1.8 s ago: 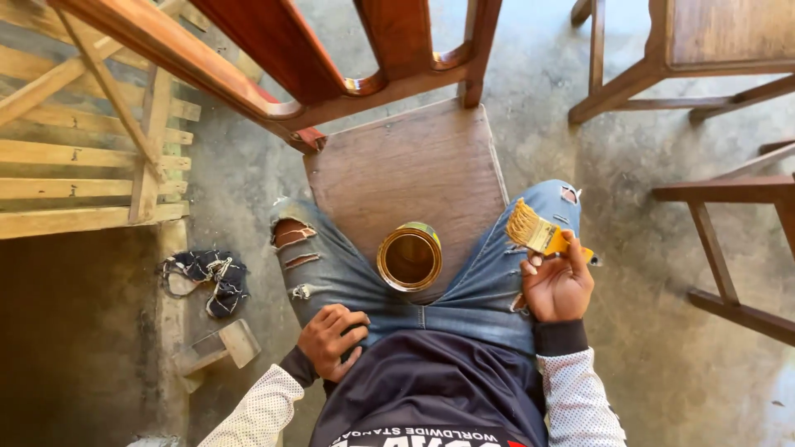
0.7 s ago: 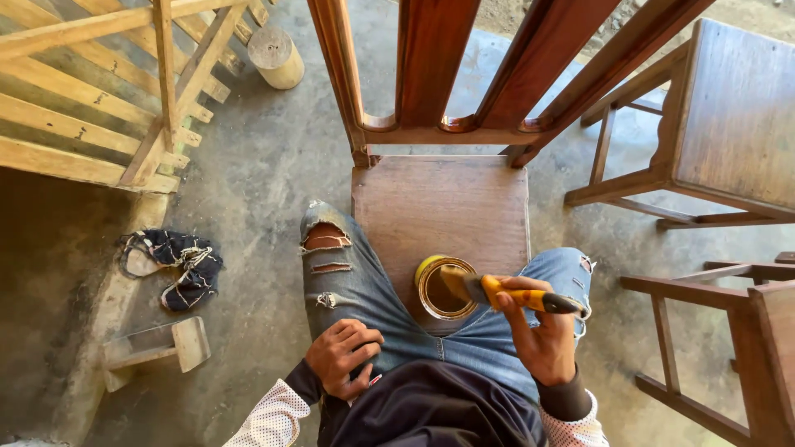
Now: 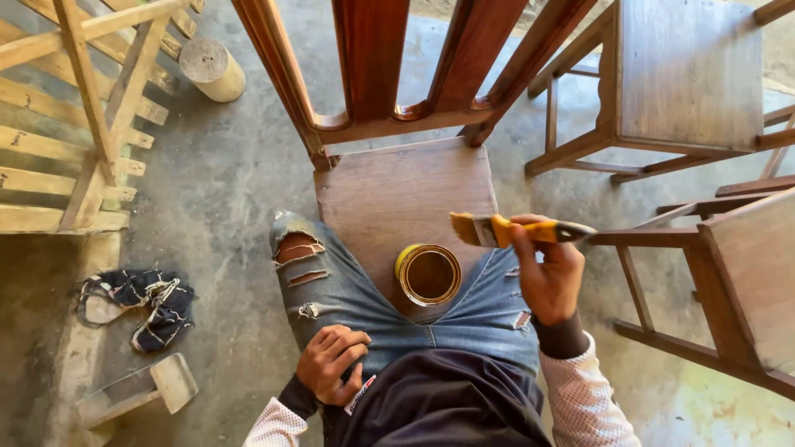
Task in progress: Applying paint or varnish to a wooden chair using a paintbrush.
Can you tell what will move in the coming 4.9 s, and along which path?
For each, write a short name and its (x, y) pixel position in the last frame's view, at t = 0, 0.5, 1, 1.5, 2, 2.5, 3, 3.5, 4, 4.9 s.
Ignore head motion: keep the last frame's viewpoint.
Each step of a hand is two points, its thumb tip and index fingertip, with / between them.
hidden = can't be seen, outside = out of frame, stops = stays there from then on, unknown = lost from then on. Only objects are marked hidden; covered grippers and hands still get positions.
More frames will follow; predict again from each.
paintbrush with orange and black handle: (515, 231) (524, 279) (470, 278) (451, 277) (451, 279) (471, 307) (489, 301) (481, 279) (498, 229) (297, 73)
left hand: (363, 364)/(368, 349) (365, 362)/(369, 348) (370, 362)/(375, 347) (372, 365)/(378, 351) (371, 366)/(377, 352) (372, 372)/(378, 357) (368, 375)/(373, 361) (367, 370)/(371, 356) (364, 371)/(367, 358) (343, 384)/(343, 379)
right hand: (514, 232)/(512, 230) (537, 277)/(526, 273) (468, 284)/(465, 277) (444, 278)/(445, 273) (443, 279)/(443, 274) (472, 314)/(471, 306) (495, 319)/(495, 306) (510, 277)/(493, 272) (516, 227)/(502, 220) (288, 64)/(293, 91)

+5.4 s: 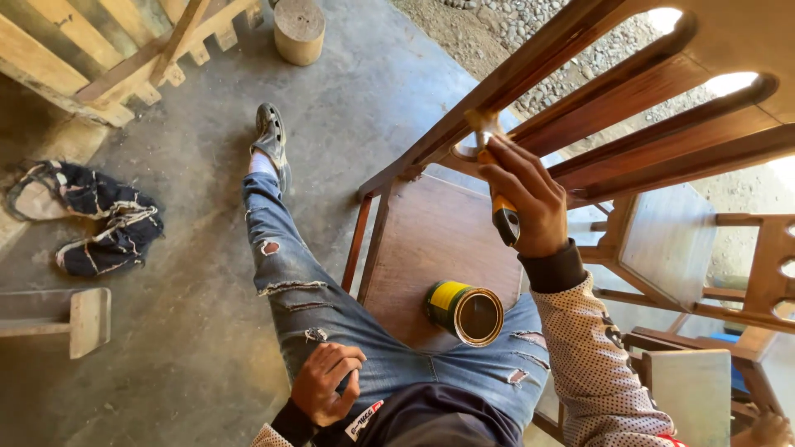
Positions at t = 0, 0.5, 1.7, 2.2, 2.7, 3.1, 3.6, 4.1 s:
paintbrush with orange and black handle: (496, 180) (566, 142) (701, 96) (609, 115) (615, 111) (704, 115) (621, 122) (581, 141)
right hand: (483, 176)/(485, 166) (544, 125)/(542, 125) (663, 69)/(688, 71) (590, 98)/(606, 100) (596, 93)/(607, 88) (666, 72)/(693, 80) (594, 102)/(611, 106) (559, 119)/(571, 122)

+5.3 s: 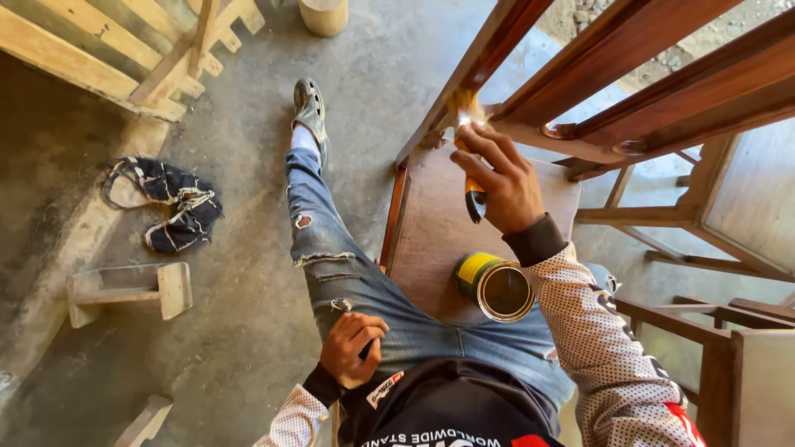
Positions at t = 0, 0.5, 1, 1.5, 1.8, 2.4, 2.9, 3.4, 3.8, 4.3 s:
paintbrush with orange and black handle: (471, 151) (613, 116) (473, 150) (476, 151) (465, 162) (584, 81) outside (460, 164) (615, 105) (577, 125)
right hand: (464, 165)/(456, 151) (564, 87)/(567, 105) (467, 156)/(459, 145) (463, 153)/(459, 144) (455, 176)/(455, 172) (543, 80)/(547, 76) outside (458, 174)/(450, 160) (573, 116)/(623, 108) (543, 127)/(579, 129)

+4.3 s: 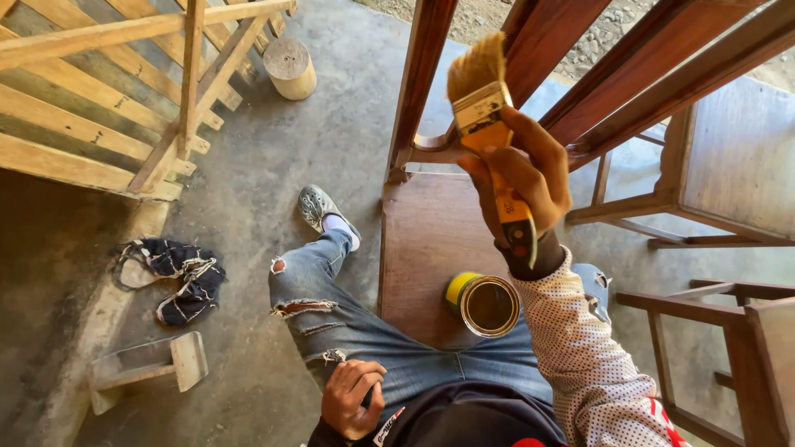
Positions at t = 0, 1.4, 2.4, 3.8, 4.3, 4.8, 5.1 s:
paintbrush with orange and black handle: (494, 147) (495, 88) (484, 109) (509, 94) (504, 101) (505, 103) (502, 95)
right hand: (468, 153)/(495, 151) (468, 100)/(468, 101) (458, 120)/(458, 131) (485, 90)/(493, 110) (476, 95)/(488, 113) (477, 100)/(490, 118) (476, 89)/(488, 111)

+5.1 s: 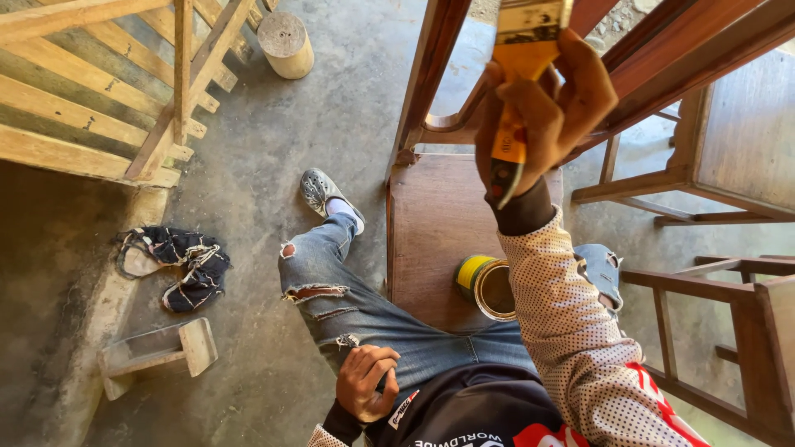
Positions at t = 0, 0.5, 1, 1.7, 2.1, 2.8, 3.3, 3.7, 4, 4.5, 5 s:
paintbrush with orange and black handle: (523, 68) (548, 118) (568, 37) (547, 60) (545, 83) (466, 82) (470, 88) (485, 111) (589, 216) (544, 302) (538, 294)
left hand: (393, 372)/(397, 368) (400, 373)/(403, 368) (401, 373)/(402, 368) (397, 371)/(400, 367) (396, 371)/(399, 367) (399, 374)/(401, 369) (398, 373)/(401, 368) (401, 378)/(404, 371) (404, 376)/(408, 369) (412, 370)/(417, 367) (413, 370)/(417, 369)
right hand: (493, 62)/(507, 86) (525, 123)/(545, 139) (535, 37)/(575, 57) (534, 71)/(556, 84) (530, 72)/(548, 100) (459, 75)/(432, 38) (449, 95)/(422, 79) (466, 119)/(447, 110) (563, 219)/(575, 214) (539, 304)/(543, 301) (529, 292)/(537, 297)

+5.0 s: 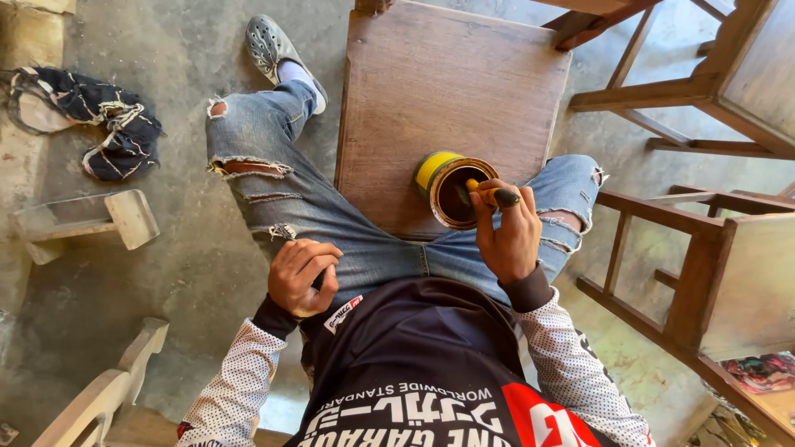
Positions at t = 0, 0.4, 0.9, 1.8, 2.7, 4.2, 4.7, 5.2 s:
paintbrush with orange and black handle: (484, 192) (485, 189) (515, 195) (566, 100) outside outside outside outside
right hand: (474, 190)/(482, 195) (473, 187)/(482, 192) (508, 192)/(512, 201) (608, 103)/(586, 69) outside outside outside outside

